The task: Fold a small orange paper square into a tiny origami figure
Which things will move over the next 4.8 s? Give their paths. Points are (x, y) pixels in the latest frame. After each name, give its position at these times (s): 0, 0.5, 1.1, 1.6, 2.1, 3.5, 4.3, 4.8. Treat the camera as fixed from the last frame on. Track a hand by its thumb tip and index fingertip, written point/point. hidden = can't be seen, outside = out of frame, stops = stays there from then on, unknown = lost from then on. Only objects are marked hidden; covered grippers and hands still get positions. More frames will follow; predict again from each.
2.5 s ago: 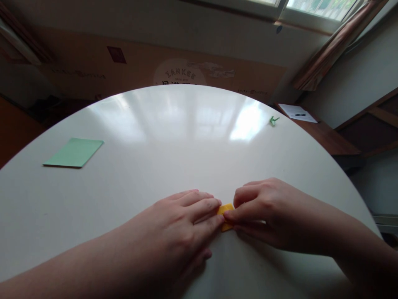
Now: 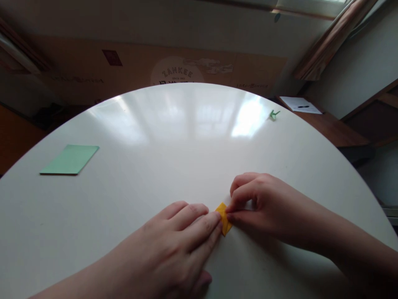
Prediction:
left hand: (216, 262)/(226, 232) (218, 274)/(228, 230) (216, 272)/(229, 226) (215, 267)/(228, 228) (219, 276)/(231, 231) (215, 256)/(229, 239) (213, 259)/(227, 239) (214, 260)/(227, 236)
right hand: (233, 213)/(231, 223) (233, 213)/(230, 223) (231, 212)/(231, 222) (232, 212)/(232, 222) (233, 212)/(230, 219) (233, 215)/(223, 226) (231, 213)/(222, 224) (231, 212)/(223, 220)

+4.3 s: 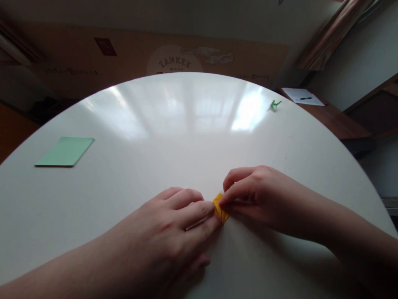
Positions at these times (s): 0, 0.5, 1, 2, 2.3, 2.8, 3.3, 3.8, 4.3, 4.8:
left hand: (211, 248)/(225, 229) (211, 249)/(226, 226) (208, 244)/(226, 229) (214, 247)/(219, 218) (214, 251)/(217, 214) (216, 241)/(216, 209) (212, 252)/(217, 213) (213, 248)/(216, 211) (209, 250)/(215, 217) (214, 262)/(222, 214)
right hand: (230, 204)/(220, 214) (229, 203)/(221, 210) (231, 202)/(221, 202) (222, 209)/(227, 214) (225, 210)/(217, 212) (231, 210)/(226, 217) (231, 209)/(220, 213) (231, 211)/(217, 211) (232, 209)/(217, 209) (232, 209)/(227, 216)

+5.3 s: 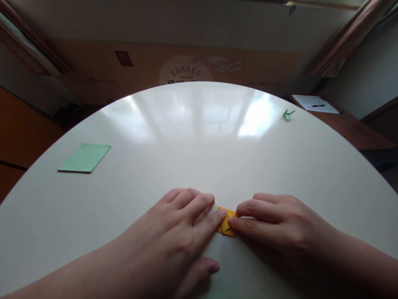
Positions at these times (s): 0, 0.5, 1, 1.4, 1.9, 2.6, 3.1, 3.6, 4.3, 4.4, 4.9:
small folded orange paper: (227, 222) (227, 222) (229, 227) (227, 225) (223, 220) (224, 221) (225, 222) (229, 225) (227, 227) (230, 231) (228, 220)
left hand: (222, 253)/(228, 220) (220, 232)/(227, 218) (223, 246)/(221, 229) (208, 230)/(220, 218) (229, 277)/(229, 239) (223, 280)/(222, 269) (231, 279)/(232, 236) (235, 286)/(233, 232) (225, 256)/(220, 253) (225, 255)/(214, 262) (201, 207)/(199, 203)
right hand: (245, 226)/(230, 228) (247, 231)/(234, 234) (243, 221)/(236, 227) (241, 221)/(250, 232) (243, 222)/(239, 229) (224, 219)/(232, 230) (241, 225)/(231, 227) (249, 232)/(237, 235) (237, 233)/(230, 222) (235, 238)/(227, 227) (237, 231)/(221, 210)

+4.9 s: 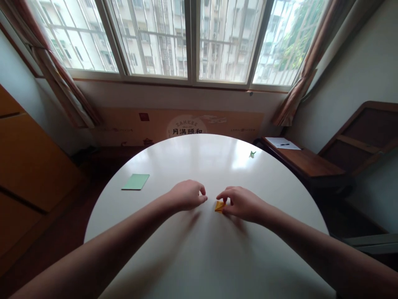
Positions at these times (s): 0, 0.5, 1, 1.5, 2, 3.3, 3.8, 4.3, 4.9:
small folded orange paper: (220, 207) (219, 204) (220, 201) (215, 181) (215, 184) (219, 188) (220, 188) (219, 185) (217, 192)
left hand: (206, 199)/(205, 200) (205, 189)/(206, 190) (219, 203)/(219, 207) (216, 183)/(213, 193) (213, 181)/(210, 187) (220, 180)/(216, 191) (221, 184)/(217, 190) (219, 185)/(218, 193) (218, 192)/(216, 197)
right hand: (224, 211)/(216, 203) (223, 208)/(221, 203) (219, 206)/(221, 204) (215, 182)/(216, 186) (212, 185)/(212, 190) (217, 185)/(221, 193) (216, 186)/(221, 194) (216, 184)/(219, 191) (216, 184)/(216, 189)

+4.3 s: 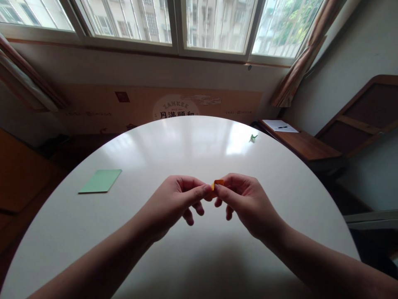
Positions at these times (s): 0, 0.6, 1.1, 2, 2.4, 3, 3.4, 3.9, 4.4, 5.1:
small folded orange paper: (215, 189) (213, 199) (216, 189) (212, 197) stops
left hand: (215, 188)/(214, 200) (214, 198)/(210, 205) (207, 179)/(209, 189) (210, 193)/(212, 197) (207, 193)/(209, 199) (204, 194)/(208, 199) (203, 196)/(203, 202) (203, 195)/(203, 201) (206, 196)/(203, 203) (210, 191)/(209, 199)
right hand: (211, 187)/(215, 196) (210, 187)/(211, 193) (217, 179)/(217, 187) (215, 194)/(216, 198) (211, 195)/(214, 200) (212, 194)/(212, 198) (213, 197)/(210, 201) (215, 195)/(213, 198) (215, 194)/(213, 197) (212, 191)/(212, 199)

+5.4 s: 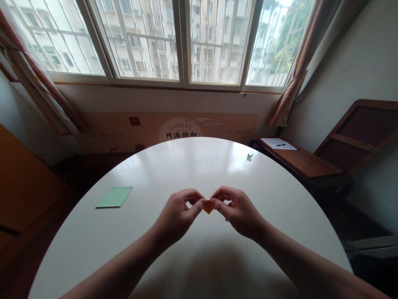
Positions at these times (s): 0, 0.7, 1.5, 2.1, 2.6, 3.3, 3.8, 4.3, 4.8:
small folded orange paper: (208, 206) (208, 204) (211, 204) (212, 203) (212, 201) (207, 198) (208, 197) (210, 200) (210, 200)
left hand: (206, 201)/(207, 209) (209, 198)/(208, 206) (205, 202)/(206, 205) (207, 206)/(209, 208) (206, 203)/(210, 202) (204, 203)/(210, 198) stops
right hand: (212, 202)/(210, 207) (210, 201)/(209, 201) (210, 195)/(211, 203) (211, 193)/(210, 201) (213, 192)/(209, 195) (210, 200)/(207, 192) (211, 200)/(208, 190) (213, 199)/(210, 197) (212, 196)/(211, 197)

